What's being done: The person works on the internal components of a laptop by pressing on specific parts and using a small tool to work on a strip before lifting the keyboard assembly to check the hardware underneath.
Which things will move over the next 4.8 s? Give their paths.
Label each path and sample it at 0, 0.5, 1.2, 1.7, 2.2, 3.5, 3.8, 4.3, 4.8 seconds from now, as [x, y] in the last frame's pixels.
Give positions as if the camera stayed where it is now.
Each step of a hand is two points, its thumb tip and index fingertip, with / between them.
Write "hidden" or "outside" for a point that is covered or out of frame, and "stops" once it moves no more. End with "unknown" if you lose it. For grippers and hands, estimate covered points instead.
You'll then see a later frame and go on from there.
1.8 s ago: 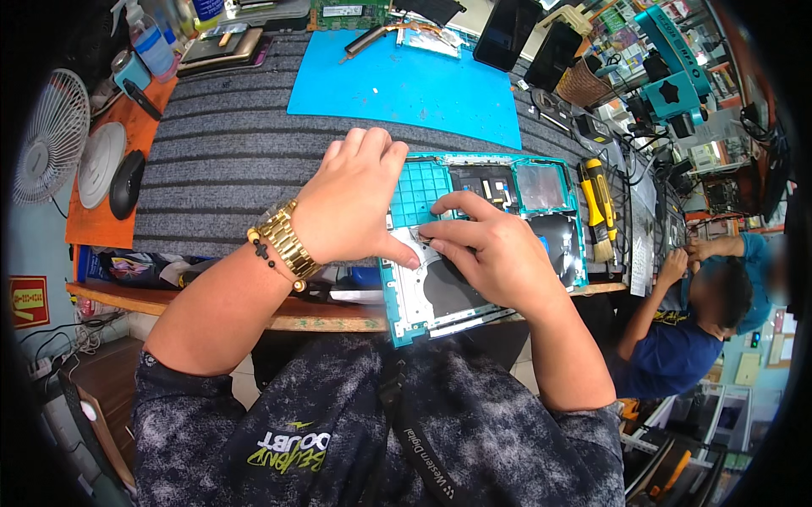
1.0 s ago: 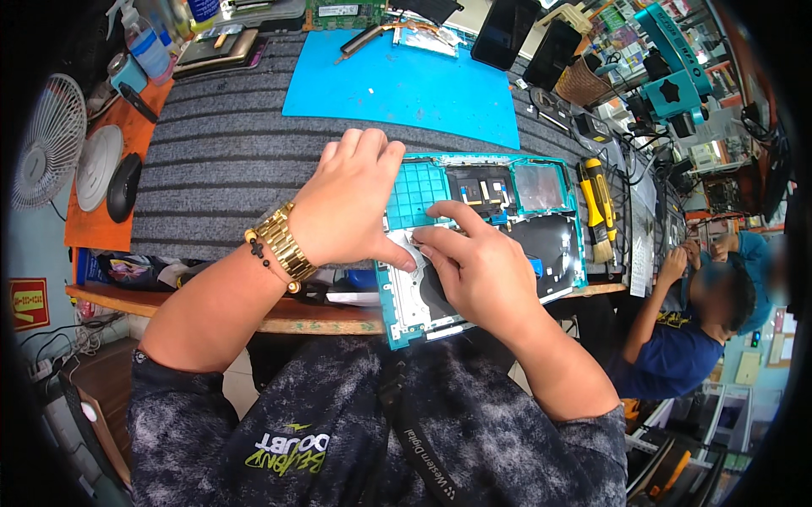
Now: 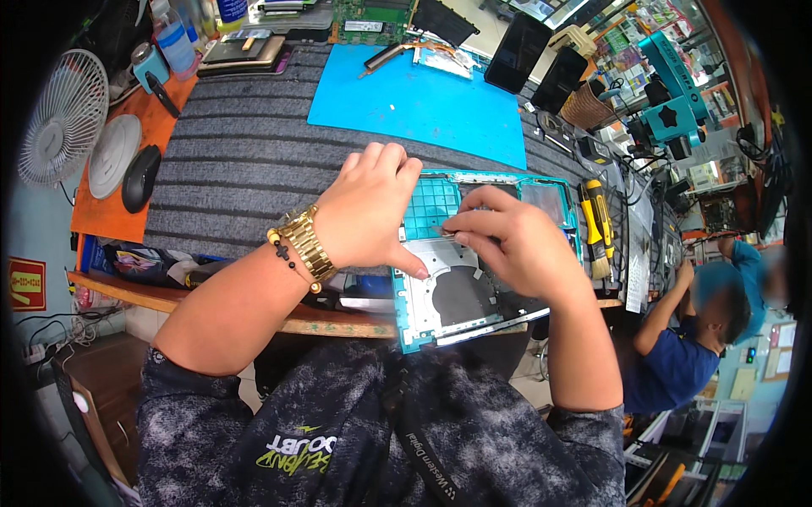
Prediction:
black and blue utility knife: [501, 232] [483, 259] [480, 262] [479, 258] [480, 219] [480, 263] [477, 264] [486, 227] [494, 242]
left hand: [414, 271]/[418, 168] [401, 274]/[418, 168] stops
right hand: [465, 244]/[452, 232] [437, 265]/[429, 253] [434, 265]/[424, 253] [437, 265]/[426, 252] [439, 247]/[434, 246] [432, 264]/[427, 254] [431, 264]/[425, 254] [442, 251]/[432, 244] [454, 252]/[443, 242]

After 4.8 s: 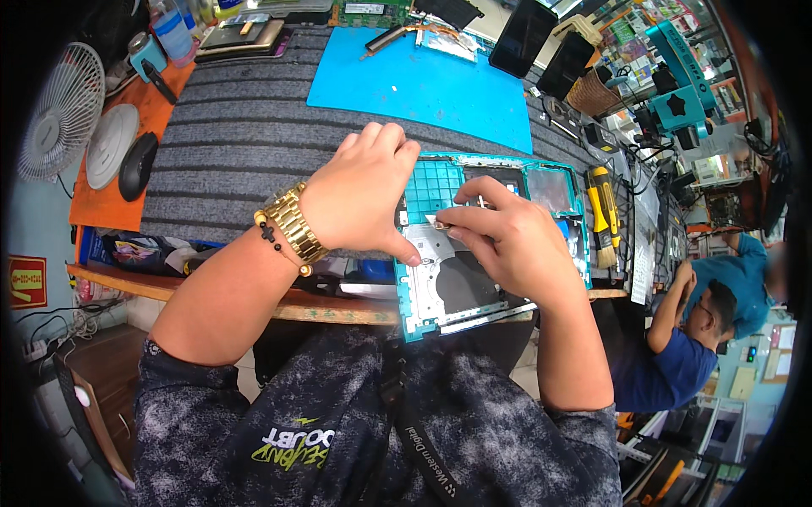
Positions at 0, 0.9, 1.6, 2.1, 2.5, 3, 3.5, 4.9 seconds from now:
black and blue utility knife: [500, 227] [484, 250] [482, 245] [476, 246] stops
left hand: [403, 255]/[415, 152] [391, 258]/[421, 151] stops
right hand: [459, 236]/[447, 227] [444, 261]/[430, 244] [445, 259]/[427, 243] stops

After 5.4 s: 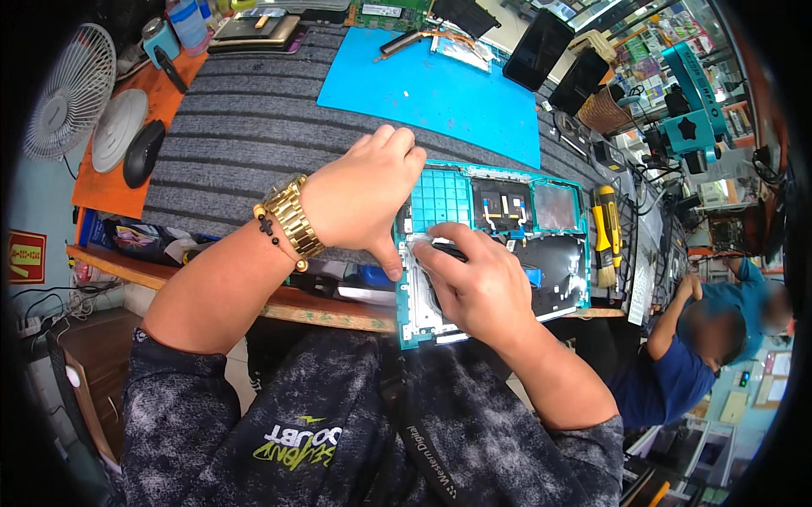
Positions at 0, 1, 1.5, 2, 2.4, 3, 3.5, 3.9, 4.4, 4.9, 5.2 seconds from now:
black and blue utility knife: [475, 260] [485, 247] [483, 255] [489, 261] [532, 241] [546, 186] [538, 194] [545, 191] [509, 262] [482, 259] [480, 259]
left hand: [386, 266]/[419, 159] [388, 265]/[420, 159] [390, 268]/[420, 163] [388, 269]/[420, 160] [405, 252]/[431, 157] [444, 273]/[458, 235] [450, 268]/[454, 238] [459, 262]/[462, 229] [386, 259]/[420, 157] stops
right hand: [436, 270]/[423, 251] [440, 266]/[427, 255] [436, 266]/[428, 252] [438, 273]/[431, 262] [497, 226]/[500, 193] [608, 166]/[565, 115] [600, 168]/[546, 121] [608, 170]/[558, 127] [469, 263]/[457, 239] [439, 271]/[432, 251] [439, 271]/[430, 252]

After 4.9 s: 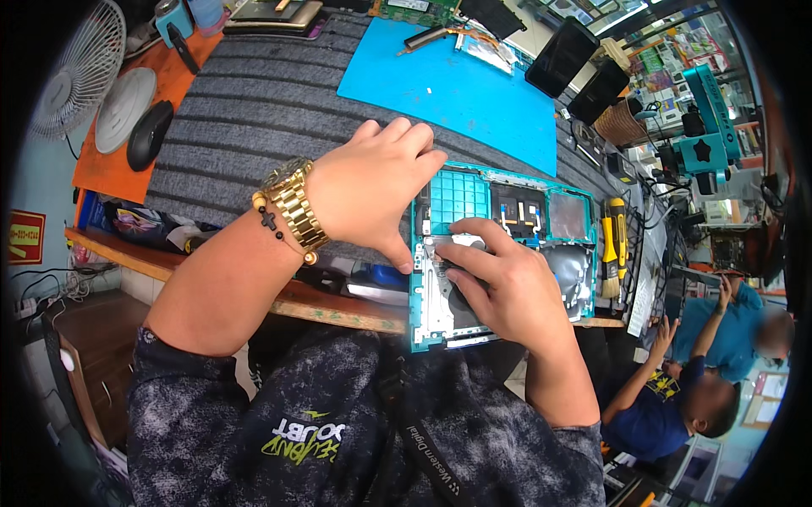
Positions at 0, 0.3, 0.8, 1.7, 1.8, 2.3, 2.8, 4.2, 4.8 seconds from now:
black and blue utility knife: [497, 266] [495, 266] [492, 265] [487, 265] [491, 256] [502, 239] [488, 265] [501, 247] [503, 206]
right hand: [453, 275]/[448, 255] [453, 276]/[445, 255] [451, 274]/[443, 257] [457, 275]/[441, 248] [459, 271]/[442, 251] [467, 265]/[452, 256] [456, 273]/[442, 248] [461, 263]/[448, 250] [458, 257]/[453, 252]

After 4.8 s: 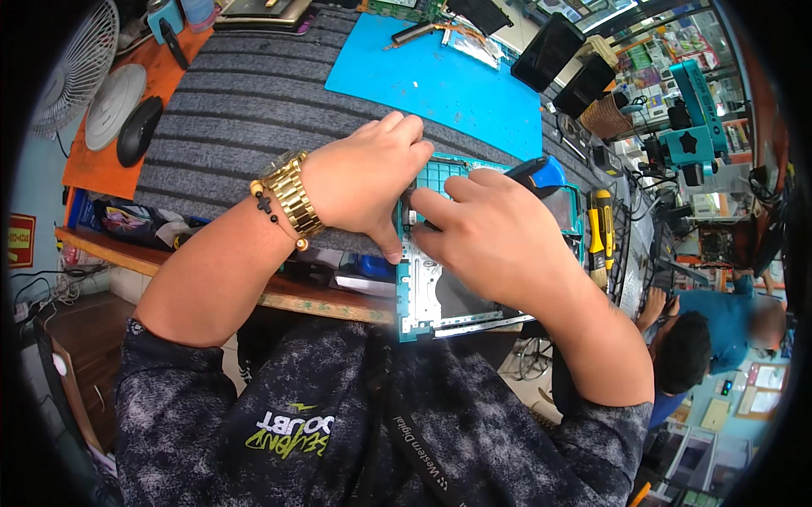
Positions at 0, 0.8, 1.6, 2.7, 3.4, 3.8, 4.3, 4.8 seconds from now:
black and blue utility knife: [488, 195] [484, 236] [482, 243] [478, 260] [486, 268] [492, 268] [480, 283] [484, 282]
right hand: [444, 247]/[439, 242] [445, 258]/[430, 243] [444, 256]/[427, 239] [437, 262]/[430, 240] [445, 260]/[439, 241] [460, 258]/[457, 239] [434, 282]/[430, 265] [436, 280]/[433, 257]

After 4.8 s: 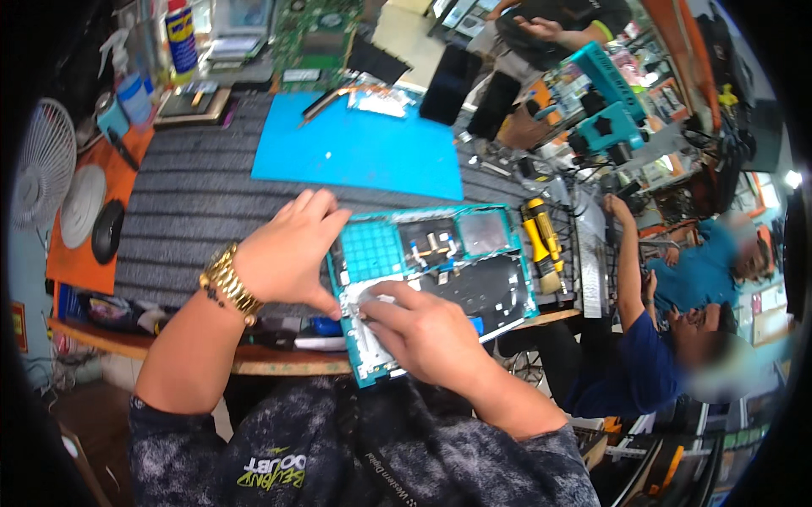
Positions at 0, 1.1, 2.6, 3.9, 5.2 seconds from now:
black and blue utility knife: [421, 319] [462, 297] [502, 318] [413, 336] [590, 294]
left hand: [332, 310]/[350, 214] [370, 270]/[364, 263] [357, 155]/[355, 148] [339, 320]/[345, 215] [320, 320]/[334, 212]
right hand: [378, 326]/[371, 307] [422, 281]/[418, 242] [480, 311]/[481, 289] [380, 337]/[368, 317] [624, 270]/[603, 281]

